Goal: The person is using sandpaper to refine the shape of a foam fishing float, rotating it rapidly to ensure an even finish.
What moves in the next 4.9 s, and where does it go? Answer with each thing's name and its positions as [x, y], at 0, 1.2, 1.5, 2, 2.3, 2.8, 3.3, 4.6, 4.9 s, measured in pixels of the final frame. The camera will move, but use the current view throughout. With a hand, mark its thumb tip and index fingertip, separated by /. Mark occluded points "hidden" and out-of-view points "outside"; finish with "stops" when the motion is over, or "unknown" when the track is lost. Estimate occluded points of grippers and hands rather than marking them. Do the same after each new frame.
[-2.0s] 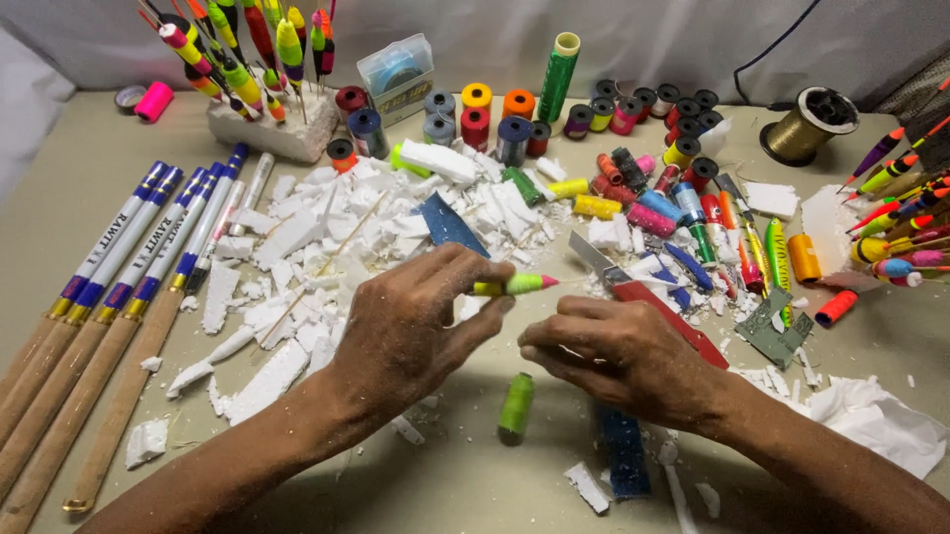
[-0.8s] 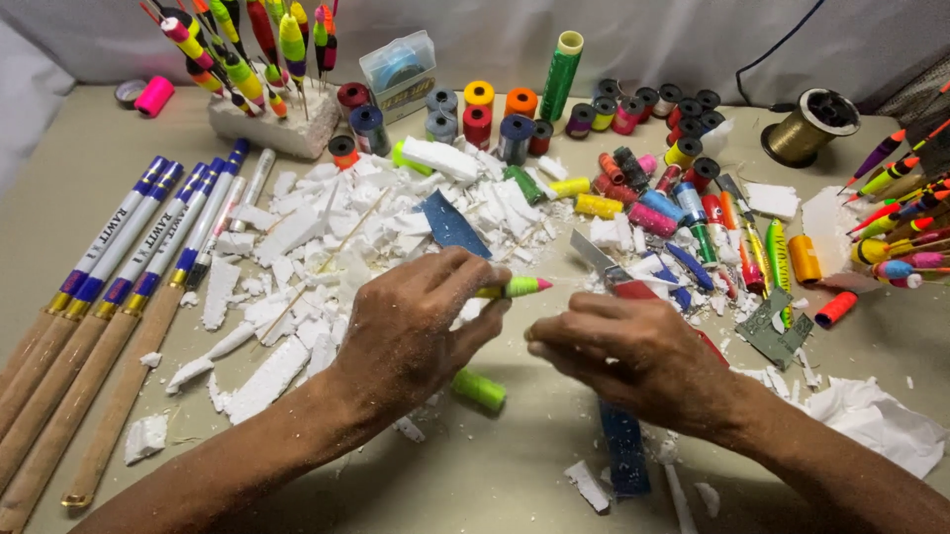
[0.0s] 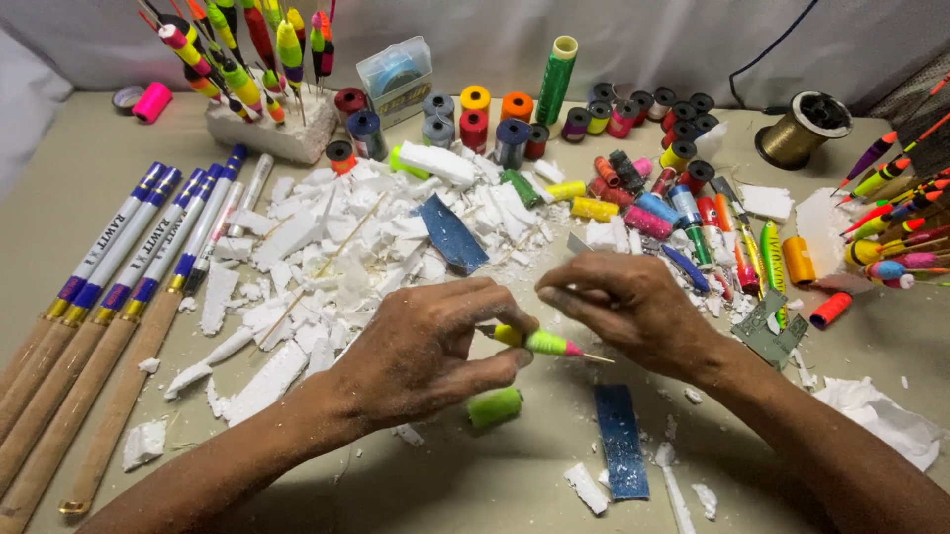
green, yellow and pink fishing float: [543, 343] [523, 296] [535, 329] [531, 314] [520, 294] [529, 302] [551, 336] [526, 314] [528, 303]
neon green thread spool: [494, 405] [521, 401] [522, 395] [522, 382] [494, 382] [484, 398] [484, 413] [502, 424] [490, 444]
left hand: [523, 353]/[521, 342] [505, 314]/[502, 295] [514, 339]/[518, 331] [518, 326]/[516, 305] [503, 314]/[508, 294] [510, 324]/[520, 304] [526, 352]/[532, 336] [498, 336]/[499, 311] [500, 325]/[505, 307]
right hand: [552, 301]/[544, 294] [542, 349]/[526, 341] [558, 294]/[550, 286] [571, 299]/[558, 285] [538, 350]/[527, 343] [554, 323]/[548, 324] [563, 293]/[552, 289] [566, 311]/[550, 296] [553, 339]/[536, 327]

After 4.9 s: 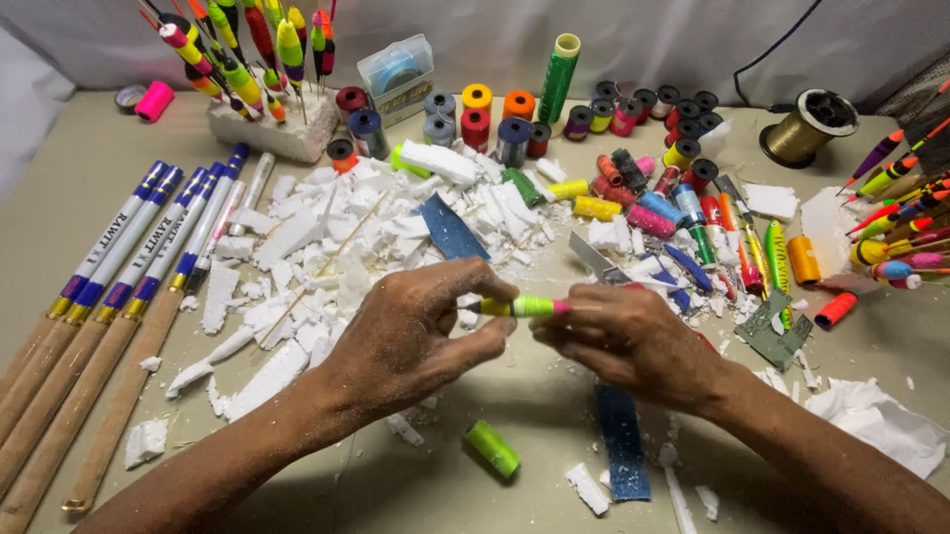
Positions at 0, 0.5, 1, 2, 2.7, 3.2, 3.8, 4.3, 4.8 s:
green, yellow and pink fishing float: [530, 307] [548, 330] [547, 327] [524, 298] [532, 315] [527, 309] [540, 331] [529, 312] [526, 284]
neon green thread spool: [491, 448] [468, 453] [465, 450] [482, 427] [487, 443] [471, 442] [512, 488] [537, 527] [513, 528]
left hand: [501, 329]/[507, 310] [533, 349]/[528, 329] [524, 338]/[528, 319] [510, 310]/[513, 290] [516, 334]/[518, 309] [510, 322]/[515, 302] [522, 345]/[522, 325] [516, 328]/[515, 304] [514, 297]/[511, 277]
right hand: [556, 343]/[538, 331] [561, 311]/[549, 296] [574, 305]/[558, 287] [545, 368]/[529, 357] [578, 322]/[558, 305] [567, 346]/[550, 329] [576, 320]/[563, 306] [562, 342]/[550, 330] [558, 331]/[541, 313]

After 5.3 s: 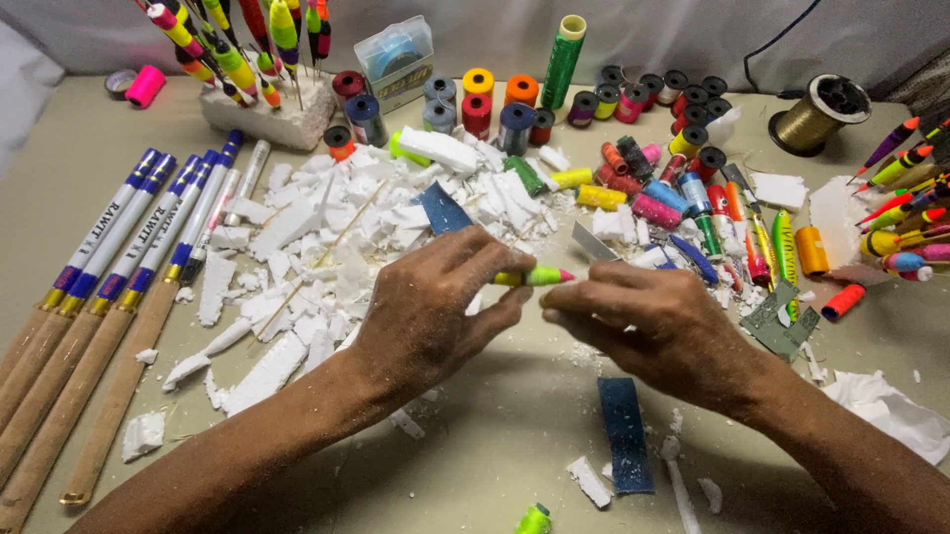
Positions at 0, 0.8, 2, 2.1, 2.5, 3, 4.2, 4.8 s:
green, yellow and pink fishing float: [540, 276] [569, 315] [567, 325] [564, 315] [561, 317] [549, 301] [549, 307] [558, 316]
neon green thread spool: [533, 521] [530, 511] [531, 507] [530, 506] [539, 501] [546, 484] [551, 481] [492, 432]
left hand: [527, 288]/[522, 264] [552, 333]/[558, 308] [540, 338]/[543, 319] [538, 332]/[543, 312] [541, 331]/[537, 311] [532, 322]/[533, 294] [534, 326]/[536, 301] [536, 333]/[537, 310]
right hand: [562, 322]/[547, 306] [580, 280]/[569, 267] [579, 283]/[564, 266] [582, 297]/[562, 288] [595, 296]/[580, 278] [584, 331]/[571, 317] [587, 319]/[571, 299] [590, 310]/[576, 289]

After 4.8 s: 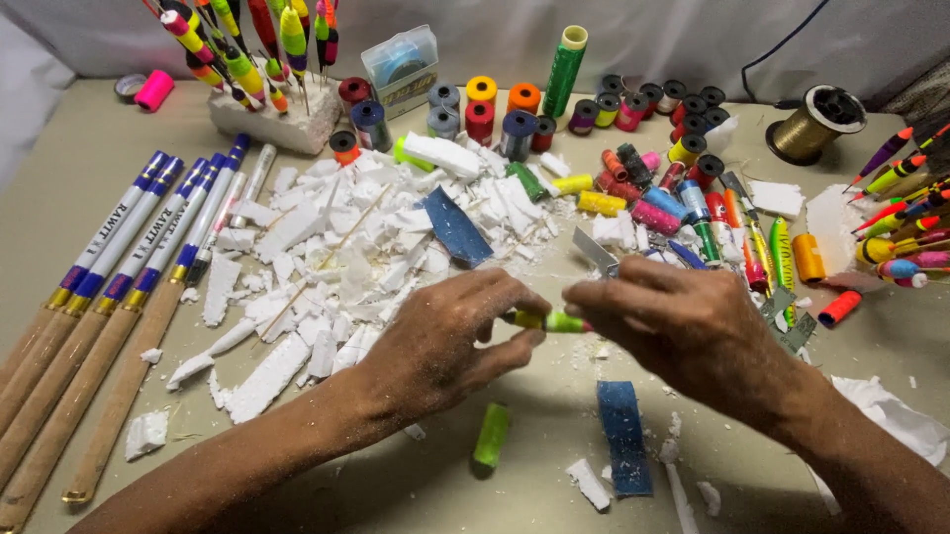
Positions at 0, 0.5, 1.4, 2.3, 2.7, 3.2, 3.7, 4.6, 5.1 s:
green, yellow and pink fishing float: [557, 322] [548, 311] [551, 297] [573, 338] [549, 319] [553, 307] [550, 295] [581, 332] [563, 291]
neon green thread spool: [491, 436] [477, 427] [487, 457] [511, 482] [515, 478] [518, 478] [499, 453] [500, 476] [498, 477]
left hand: [535, 338]/[536, 316] [533, 326]/[535, 306] [528, 312]/[531, 292] [549, 352]/[552, 330] [540, 334]/[541, 311] [530, 322]/[531, 297] [526, 312]/[532, 287] [555, 349]/[549, 334] [538, 309]/[531, 290]
right hand: [588, 316]/[575, 296] [581, 323]/[561, 301] [562, 363]/[547, 353] [585, 304]/[569, 287] [585, 336]/[570, 321] [569, 360]/[558, 348] [562, 366]/[548, 355] [590, 295]/[571, 275] [571, 356]/[557, 344]

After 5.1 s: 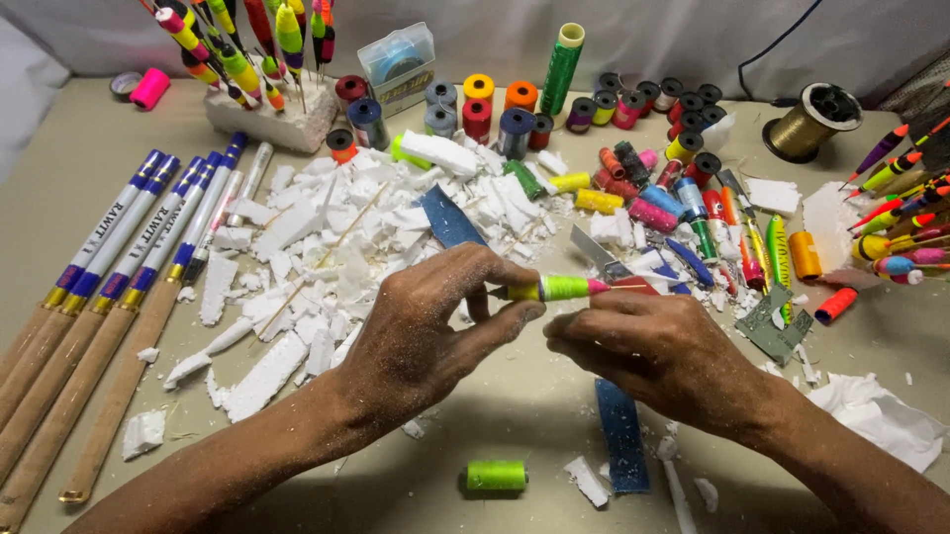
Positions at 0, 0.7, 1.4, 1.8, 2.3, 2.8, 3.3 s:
green, yellow and pink fishing float: [560, 288] [568, 308] [566, 305] [559, 290] [554, 285] [558, 310] [574, 320]
neon green thread spool: [496, 475] [519, 516] hidden hidden hidden hidden [516, 520]
left hand: [535, 306]/[528, 287] [539, 325]/[538, 308] [539, 317]/[538, 304] [533, 298]/[529, 293] [522, 298]/[520, 293] [533, 322]/[539, 310] [548, 337]/[545, 320]
right hand: [568, 353]/[554, 341] [574, 327]/[563, 319] [570, 325]/[557, 309] [556, 354]/[537, 335] [569, 359]/[550, 347] [593, 333]/[576, 320] [580, 304]/[562, 295]

